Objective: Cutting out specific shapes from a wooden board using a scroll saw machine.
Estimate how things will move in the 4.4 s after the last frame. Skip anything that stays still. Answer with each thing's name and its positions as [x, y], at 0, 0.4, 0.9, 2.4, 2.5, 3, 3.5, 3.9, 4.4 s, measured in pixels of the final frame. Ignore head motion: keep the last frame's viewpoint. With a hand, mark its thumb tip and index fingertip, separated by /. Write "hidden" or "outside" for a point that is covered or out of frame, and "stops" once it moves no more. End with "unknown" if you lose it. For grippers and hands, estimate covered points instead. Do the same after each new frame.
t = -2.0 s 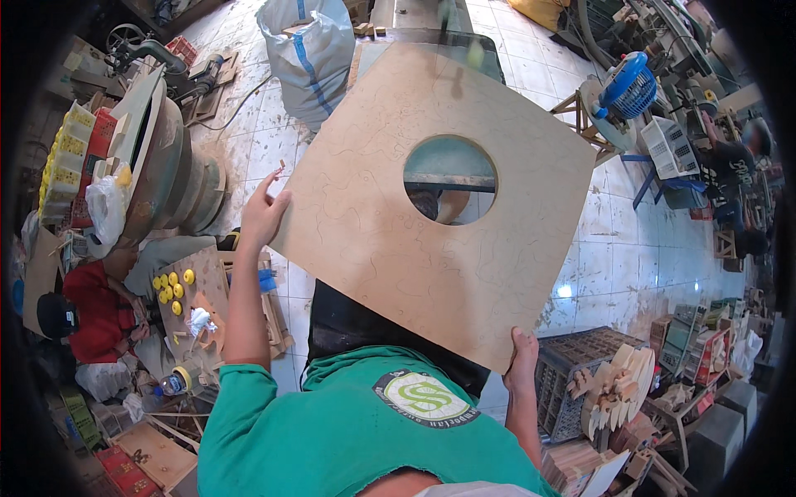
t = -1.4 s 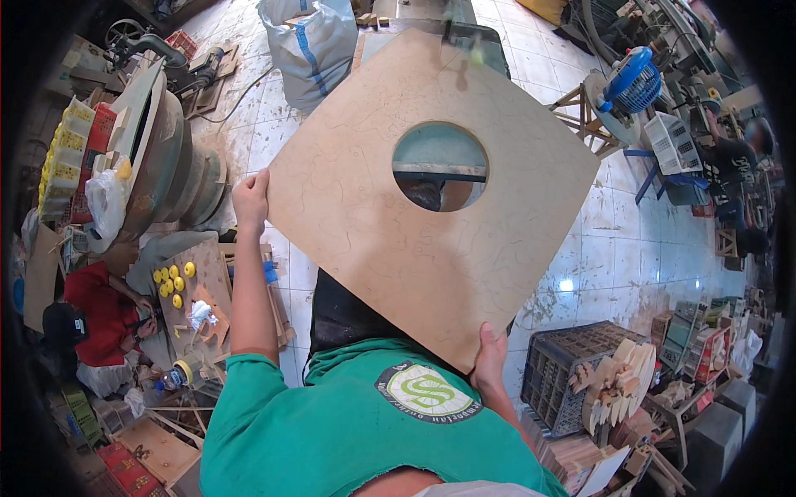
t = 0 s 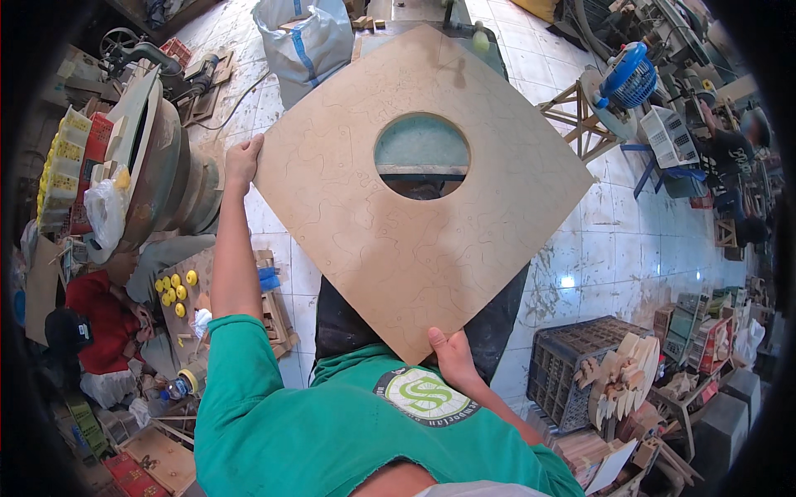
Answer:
square wooden board with a round hole: [417, 185] [416, 183] [416, 179] [407, 166] [400, 165] [396, 160] [397, 157] [402, 158] [417, 160]
left hand: [261, 134]/[264, 146] [260, 131]/[263, 142] [262, 126]/[265, 140] [268, 100]/[265, 113] [266, 94]/[262, 107] [276, 76]/[272, 88] [276, 75]/[272, 88] [273, 84]/[265, 101] [266, 115]/[262, 134]
right hand: [431, 329]/[431, 314] [428, 328]/[429, 312] [425, 323]/[424, 314] [395, 308]/[383, 304] [382, 305]/[369, 303] [349, 294]/[336, 302] [357, 289]/[345, 296] [380, 291]/[367, 295] [452, 286]/[440, 284]

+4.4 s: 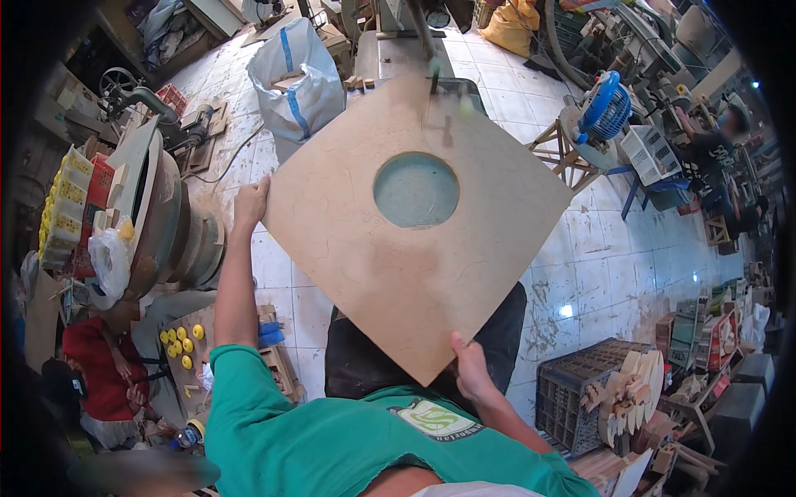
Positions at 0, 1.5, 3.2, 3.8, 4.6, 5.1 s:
square wooden board with a round hole: [413, 217] [421, 210] [439, 155] [440, 141] [437, 167] [431, 197]
left hand: [267, 175]/[263, 193] [279, 207]/[279, 226] [320, 197]/[318, 203] [329, 192]/[327, 199] [317, 219]/[315, 212] [295, 232]/[296, 220]
right hand: [453, 333]/[442, 332] [526, 285]/[512, 280] [523, 271]/[536, 223] [532, 244]/[539, 197] [542, 236]/[558, 217] [525, 283]/[544, 262]

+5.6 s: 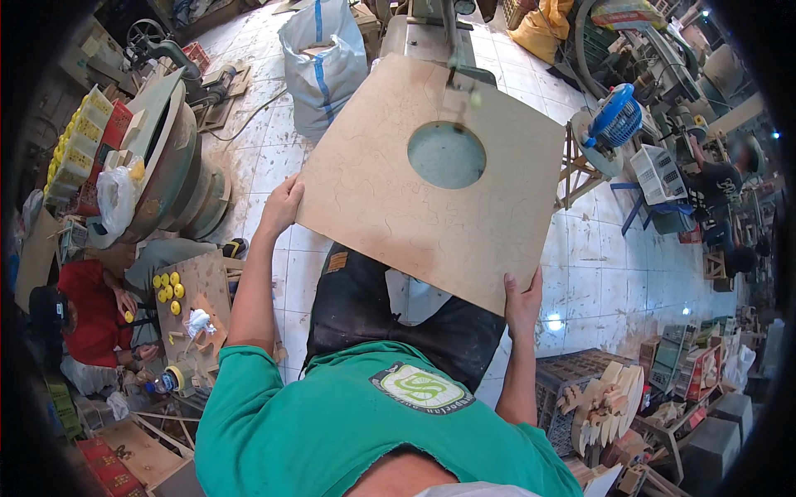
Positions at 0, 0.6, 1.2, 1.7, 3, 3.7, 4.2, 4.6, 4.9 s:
square wooden board with a round hole: [433, 174] [427, 186] [418, 191] [408, 214] [431, 280] [331, 307] [273, 307] [274, 253] [280, 235]
left hand: [301, 183]/[304, 176] [294, 181]/[301, 171] [279, 135]/[272, 147] [277, 145]/[271, 159] [277, 307]/[276, 297] [186, 286]/[201, 258] [166, 426]/[154, 353] [171, 367]/[159, 333] [168, 364]/[160, 328]
right hand: [509, 274]/[529, 259] [491, 295]/[517, 283] [496, 261]/[494, 260] [480, 284]/[482, 277] [561, 289]/[560, 273] [465, 356]/[478, 314] [307, 402]/[327, 328] [413, 239]/[401, 198] [401, 109]/[408, 129]

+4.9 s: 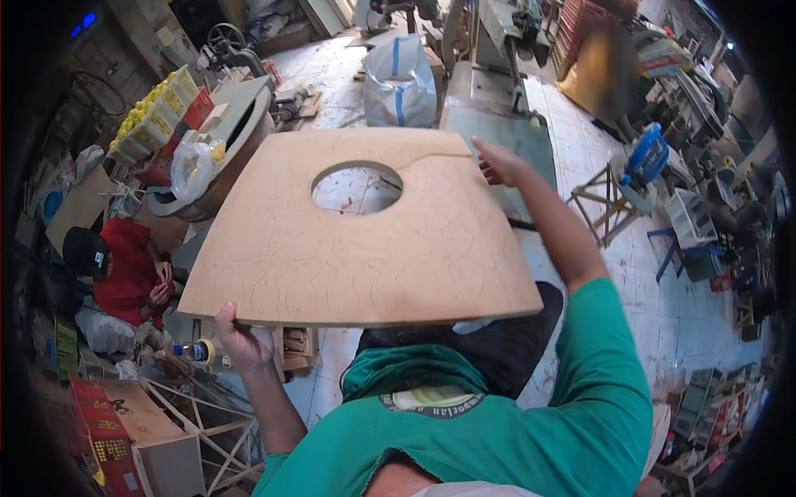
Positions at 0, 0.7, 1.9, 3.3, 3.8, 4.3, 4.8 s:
square wooden board with a round hole: [366, 219] [332, 229] [464, 286] [469, 275] [481, 272] [490, 261] [492, 256]
left hand: [227, 305]/[226, 275] [167, 212]/[184, 203] [362, 160]/[376, 165] [354, 265]/[353, 241] [382, 270]/[374, 240] [393, 261]/[386, 233] [396, 256]/[389, 229]
right hand: [474, 137]/[477, 157] [472, 213]/[458, 207] [578, 397]/[574, 375] [572, 397]/[574, 395] [563, 381]/[582, 367] [572, 367]/[586, 356] [574, 363]/[587, 352]

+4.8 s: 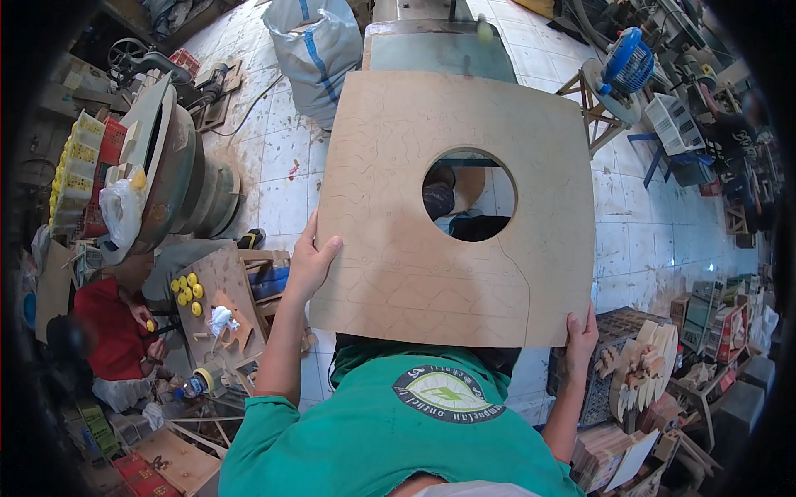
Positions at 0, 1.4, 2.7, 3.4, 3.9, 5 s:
square wooden board with a round hole: [456, 209] [473, 200] [477, 192] [460, 188] [446, 191] [417, 187]
left hand: [342, 239]/[328, 206] [369, 245]/[347, 215] [378, 239]/[353, 209] [348, 216]/[333, 187] [326, 199]/[317, 169] [299, 161]/[298, 135]
right hand: [573, 313]/[585, 295] [601, 282]/[606, 268] [606, 268]/[607, 255] [580, 293]/[587, 272] [552, 313]/[565, 291] [477, 331]/[490, 316]

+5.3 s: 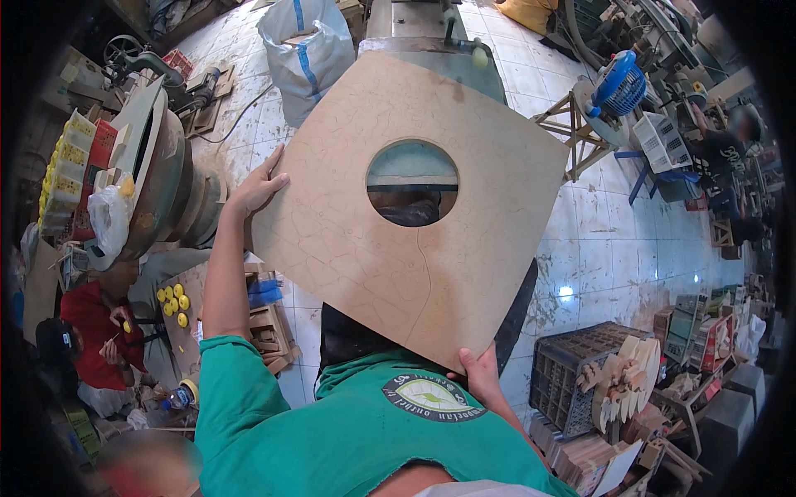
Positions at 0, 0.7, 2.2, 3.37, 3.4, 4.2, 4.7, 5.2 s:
square wooden board with a round hole: [405, 206] [418, 201] [440, 190] [428, 184] [428, 184] [423, 178] [421, 174] [420, 170]
left hand: [287, 177]/[281, 145] [302, 192]/[291, 161] [312, 252]/[292, 230] [293, 220]/[279, 197] [292, 220]/[279, 197] [287, 203]/[277, 183] [285, 194]/[275, 174] [285, 189]/[276, 169]
right hand: [463, 346]/[475, 334] [510, 322]/[519, 308] [552, 289]/[562, 270] [525, 296]/[541, 276] [524, 296]/[540, 276] [513, 294]/[531, 276] [508, 292]/[525, 274] [507, 289]/[524, 270]

